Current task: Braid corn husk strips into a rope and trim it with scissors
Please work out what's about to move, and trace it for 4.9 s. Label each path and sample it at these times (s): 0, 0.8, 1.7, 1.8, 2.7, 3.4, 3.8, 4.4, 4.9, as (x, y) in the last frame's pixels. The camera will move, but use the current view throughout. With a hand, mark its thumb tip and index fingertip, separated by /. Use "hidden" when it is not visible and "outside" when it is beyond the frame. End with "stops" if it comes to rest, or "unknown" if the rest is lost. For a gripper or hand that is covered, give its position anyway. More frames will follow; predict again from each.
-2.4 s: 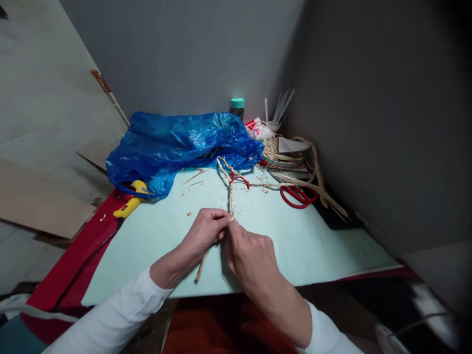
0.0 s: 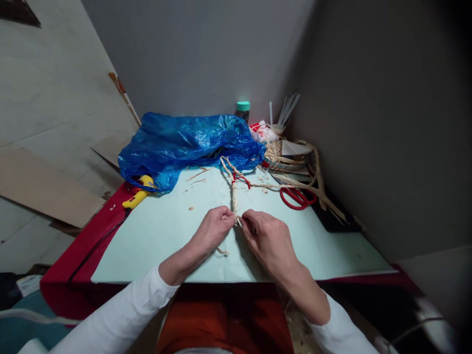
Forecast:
right hand: (243, 221)/(243, 228) (236, 215)/(235, 227) (239, 218)/(237, 231) (239, 218)/(235, 229) (246, 247)/(234, 241) (262, 212)/(260, 219) (231, 219)/(238, 234) (234, 221)/(236, 234) (238, 222)/(239, 234)

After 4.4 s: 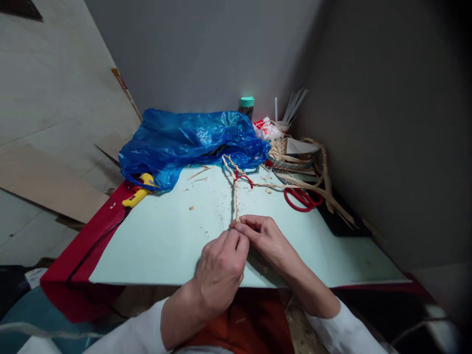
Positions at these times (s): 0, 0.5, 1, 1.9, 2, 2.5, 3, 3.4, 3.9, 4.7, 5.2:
left hand: (240, 243)/(244, 246) (244, 222)/(239, 226) (241, 227)/(235, 234) (239, 229)/(236, 234) (237, 230)/(237, 234) (230, 243)/(234, 251) (243, 245)/(243, 250) (248, 228)/(244, 231) (245, 233)/(241, 240) (239, 232)/(238, 235) (232, 232)/(232, 241)
right hand: (235, 223)/(237, 236) (238, 225)/(240, 237) (248, 232)/(248, 240) (237, 225)/(238, 230) (232, 223)/(237, 239) (232, 224)/(226, 228) (240, 227)/(231, 226) (244, 229)/(237, 240) (252, 238)/(250, 248) (240, 228)/(238, 234) (238, 231)/(238, 243)

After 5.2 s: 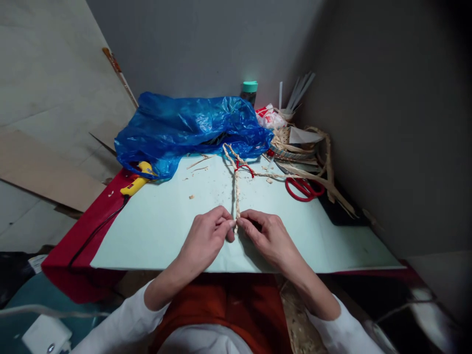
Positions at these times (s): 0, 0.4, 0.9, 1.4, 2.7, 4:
left hand: (233, 221)/(233, 230) (247, 242)/(253, 242) (245, 218)/(243, 222) (241, 224)/(235, 232) (234, 226)/(233, 236) (233, 246)/(241, 230)
right hand: (239, 220)/(238, 232) (241, 218)/(238, 232) (245, 220)/(237, 229) (248, 228)/(247, 237) (238, 226)/(238, 237) (237, 224)/(236, 234)

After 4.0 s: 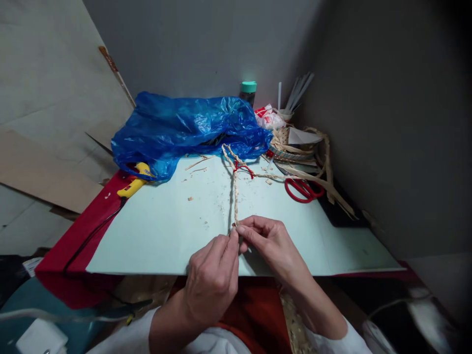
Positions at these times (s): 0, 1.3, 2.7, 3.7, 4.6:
braided corn husk rope: (235, 185) (238, 187) (231, 179) (228, 176) (223, 180)
red string tie: (243, 167) (243, 167) (243, 167) (243, 167) (230, 171)
left hand: (233, 249)/(241, 233) (241, 230)/(239, 236) (229, 219)/(232, 222) (222, 210)/(221, 218) (201, 210)/(202, 225)
right hand: (236, 226)/(235, 237) (244, 233)/(240, 230) (225, 224)/(223, 227) (218, 209)/(221, 215) (234, 171)/(232, 173)

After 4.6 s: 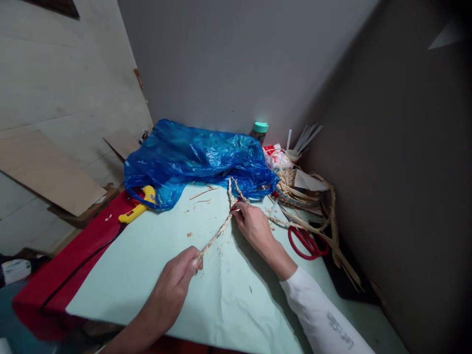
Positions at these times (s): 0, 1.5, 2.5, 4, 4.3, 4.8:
braided corn husk rope: (226, 221) (238, 211) (244, 185) (257, 179) (254, 178) (254, 176)
red string tie: (234, 209) (242, 212) (240, 202) (236, 198) (236, 190) (238, 197)
left hand: (200, 258)/(198, 274) (191, 245)/(204, 243) (242, 208)/(242, 203) (232, 198)/(237, 197) (236, 201)/(238, 205) (238, 199)/(241, 200)
right hand: (238, 210)/(235, 211) (238, 203)/(240, 206) (241, 202)/(239, 205) (241, 197)/(238, 207) (243, 197)/(240, 208) (238, 204)/(237, 207)

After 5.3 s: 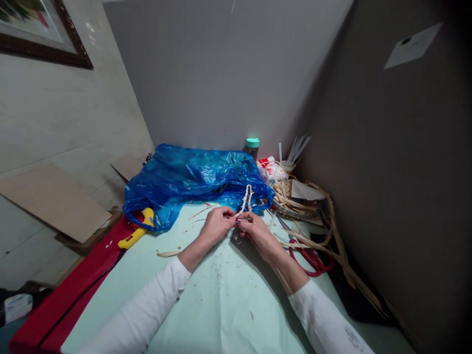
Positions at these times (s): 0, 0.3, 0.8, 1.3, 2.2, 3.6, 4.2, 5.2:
braided corn husk rope: (246, 198) (250, 195) (252, 192) (256, 194) (245, 199) (190, 320) (199, 308) (212, 310)
red string tie: (237, 221) (233, 228) (239, 222) (237, 217) (222, 218) stops
left hand: (237, 217)/(237, 220) (236, 218)/(236, 219) (234, 217)/(244, 217) (237, 216)/(234, 213) (182, 211)/(185, 204) (210, 211)/(219, 214) (231, 235)/(234, 250) (237, 235)/(242, 251)
right hand: (239, 224)/(239, 219) (235, 220)/(236, 224) (246, 214)/(246, 216) (242, 213)/(241, 216) (260, 199)/(264, 202) (204, 342)/outside (234, 228)/(226, 235) (235, 228)/(237, 240)

